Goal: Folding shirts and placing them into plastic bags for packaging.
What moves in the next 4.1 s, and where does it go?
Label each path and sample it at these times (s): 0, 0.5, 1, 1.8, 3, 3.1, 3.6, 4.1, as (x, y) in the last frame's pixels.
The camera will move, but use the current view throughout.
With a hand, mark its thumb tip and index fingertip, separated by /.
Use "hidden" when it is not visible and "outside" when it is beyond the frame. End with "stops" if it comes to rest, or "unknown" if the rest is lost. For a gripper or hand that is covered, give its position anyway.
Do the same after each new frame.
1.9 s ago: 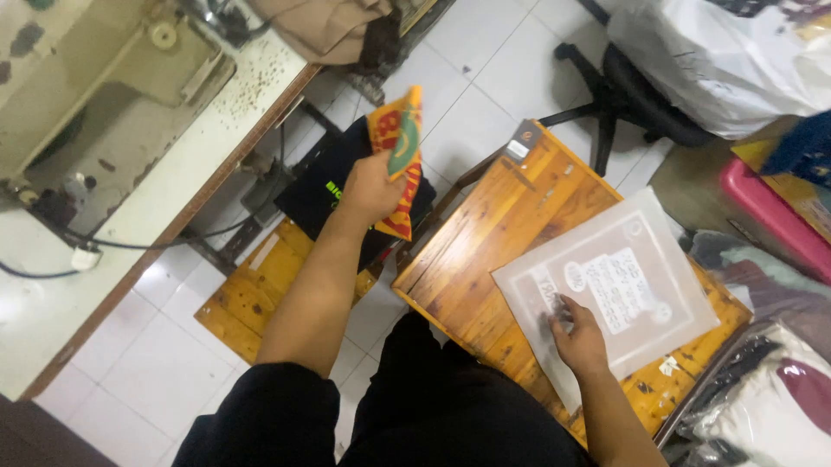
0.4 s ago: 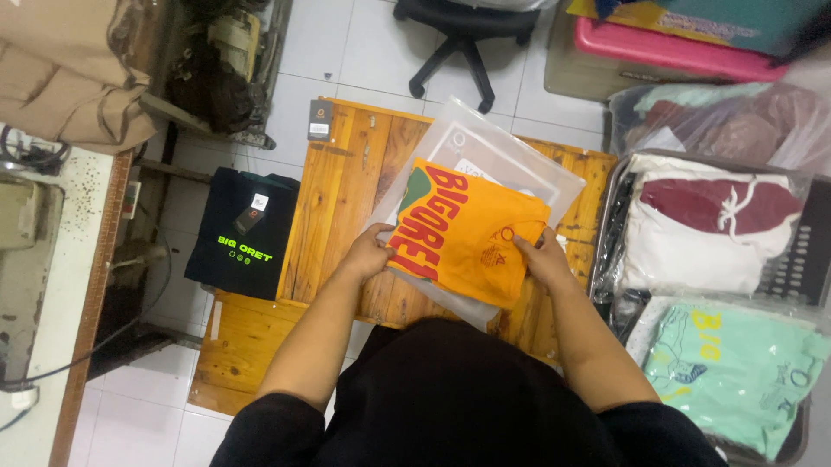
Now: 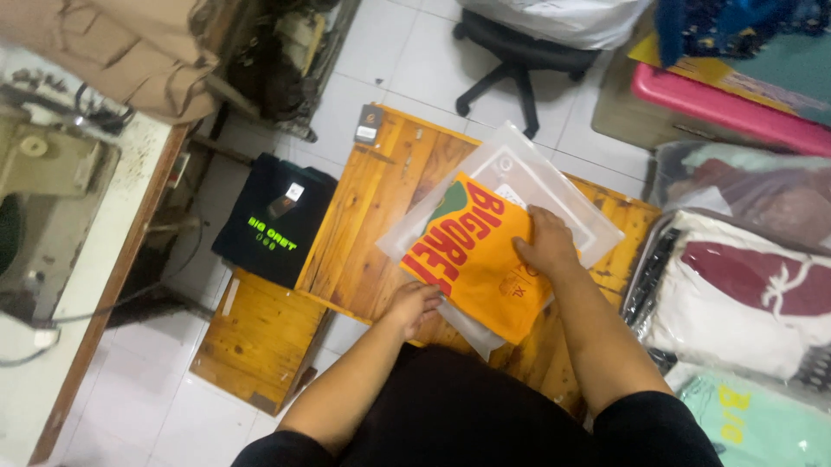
orange shirt with red lettering: (480, 257) (484, 266) (494, 256) (669, 323) (524, 320) (513, 309) (435, 228) (412, 225)
frosted printed plastic bag: (504, 214) (504, 214) (504, 214) (489, 232) (459, 244) (459, 249) (441, 259) (375, 230)
left hand: (442, 284)/(432, 284) (457, 269)/(448, 267) (499, 269)/(491, 269) (440, 231)/(457, 214) (471, 278)/(471, 278) (475, 285)/(473, 284) (465, 330)/(468, 321) (424, 317)/(425, 314)
right hand: (516, 241)/(530, 209) (503, 255)/(504, 233) (486, 298)/(496, 272) (641, 334)/(656, 313) (539, 352)/(529, 308) (529, 347)/(519, 306) (460, 280)/(461, 249) (461, 273)/(462, 241)

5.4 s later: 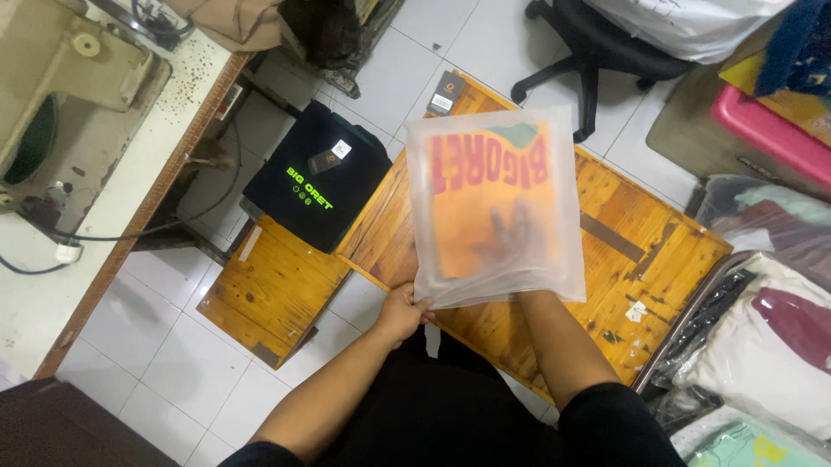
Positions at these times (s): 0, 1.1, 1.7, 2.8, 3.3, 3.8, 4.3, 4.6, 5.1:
orange shirt with red lettering: (491, 197) (477, 211) (481, 209) (470, 255) (476, 235) (477, 237) (477, 221) stops
frosted printed plastic bag: (493, 208) (482, 218) (481, 213) (474, 254) (476, 240) (479, 240) (480, 223) stops
left hand: (430, 301)/(429, 294) (428, 300)/(425, 291) (414, 298)/(410, 288) (368, 302)/(381, 287) (385, 259)/(383, 261) (457, 309)/(464, 277) (462, 294)/(469, 233) (464, 280)/(468, 219) (462, 278)/(469, 218)
right hand: (477, 245)/(492, 212) (424, 310)/(429, 311) (446, 306)/(457, 310) (535, 366)/(543, 364) (531, 330)/(533, 325) (524, 334)/(532, 317) (452, 263)/(479, 224) (456, 246)/(485, 206) (458, 244)/(484, 205)

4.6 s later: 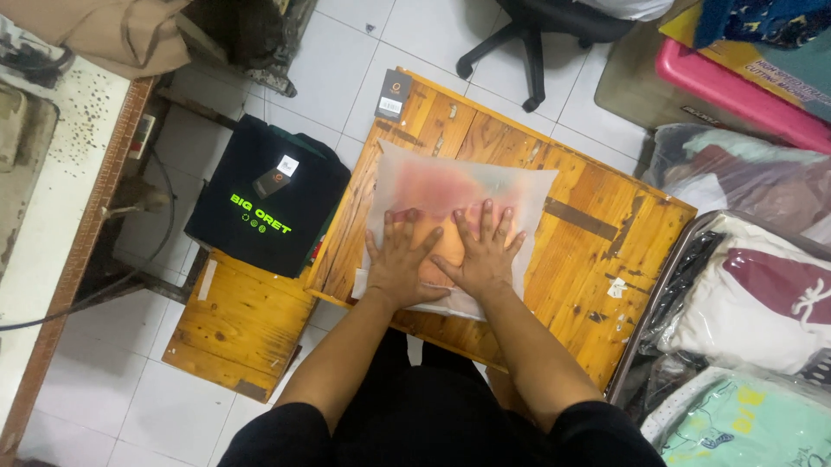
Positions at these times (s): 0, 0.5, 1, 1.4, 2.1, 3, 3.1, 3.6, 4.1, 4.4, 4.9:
orange shirt with red lettering: (448, 227) (448, 227) (448, 227) (448, 227) (448, 227) (505, 274) (537, 294) outside (712, 407) (689, 379) (748, 440)
frosted printed plastic bag: (454, 233) (454, 233) (454, 233) (454, 233) (454, 233) (502, 283) (533, 307) outside (715, 422) (704, 401) (741, 427)
left hand: (448, 294)/(441, 228) (446, 292)/(442, 227) (448, 290)/(442, 223) (454, 275)/(450, 213) (471, 222)/(463, 180) (468, 248)/(460, 244) (508, 259)/(501, 253) outside/(824, 426) (762, 385)/(768, 356) (759, 378)/(767, 349) outside
right hand: (433, 259)/(455, 211) (434, 256)/(455, 209) (435, 254)/(455, 210) (448, 243)/(470, 200) (434, 266)/(464, 213) (556, 317)/(560, 307) (583, 348)/(584, 337) outside outside outside outside

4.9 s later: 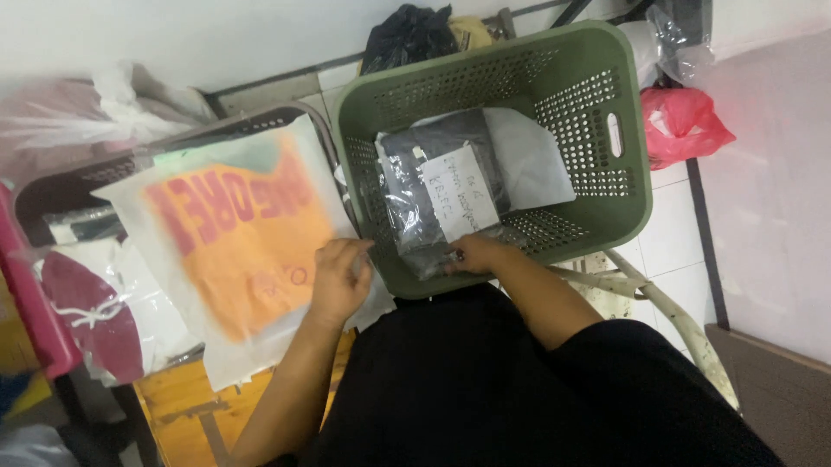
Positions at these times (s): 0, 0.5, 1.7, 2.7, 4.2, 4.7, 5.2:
clear bag with handwritten paper label: (444, 201) (513, 146) stops
dark gray plastic bag: (448, 140) (448, 140) (449, 150) (466, 154) (444, 167) stops
pack of clear plastic bags: hidden hidden hidden hidden (726, 45) (720, 25) outside
left hand: (365, 258)/(373, 245) (393, 248)/(396, 237) (400, 266)/(405, 255) (416, 261)/(418, 249) (415, 266)/(414, 259) unknown
right hand: (442, 271)/(447, 253) (547, 149)/(545, 149) (475, 203)/(472, 200) (490, 208)/(482, 209) (696, 60)/(694, 67) (710, 48)/(708, 53) (747, 31)/(749, 37)

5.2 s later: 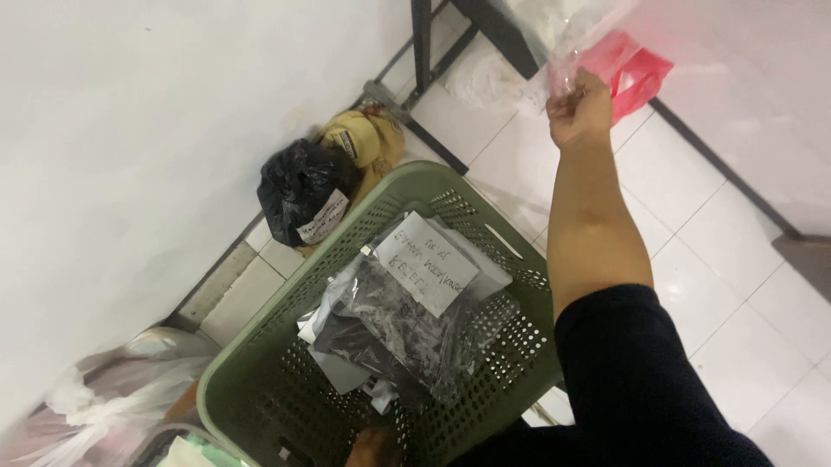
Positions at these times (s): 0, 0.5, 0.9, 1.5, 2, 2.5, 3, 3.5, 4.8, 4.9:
pack of clear plastic bags: (565, 29) outside (606, 124) outside (370, 398) (383, 368) (387, 335) (387, 326) (354, 402) (354, 402)
single clear plastic bag: hidden hidden hidden hidden hidden hidden hidden hidden (349, 423) outside
left hand: (394, 453)/(401, 432) (400, 449)/(398, 429) outside/(385, 445) outside/(274, 452) (322, 445)/(321, 444) (329, 455)/(327, 435) (368, 461)/(364, 462) outside outside outside
right hand: (576, 77)/(582, 81) (666, 33)/(659, 28) (696, 24)/(721, 25) outside (439, 426)/(465, 397) (488, 346)/(492, 331) (499, 334)/(508, 323) (463, 326)/(468, 324) (344, 394)/(331, 380) outside

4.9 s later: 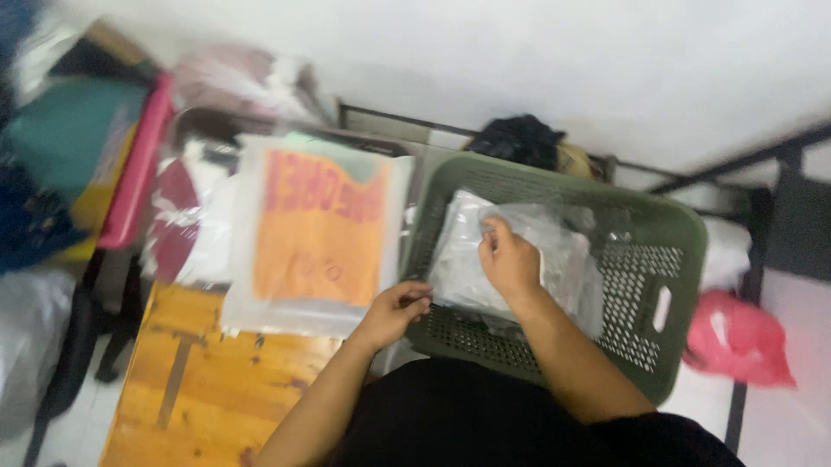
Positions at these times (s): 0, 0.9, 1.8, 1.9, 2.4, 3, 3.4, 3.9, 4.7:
single clear plastic bag: (526, 249) (210, 422) (205, 458) (215, 463) (203, 432) stops
left hand: (426, 302)/(430, 289) outside outside outside outside outside outside outside outside
right hand: (487, 240)/(486, 227) outside outside outside outside outside outside outside outside

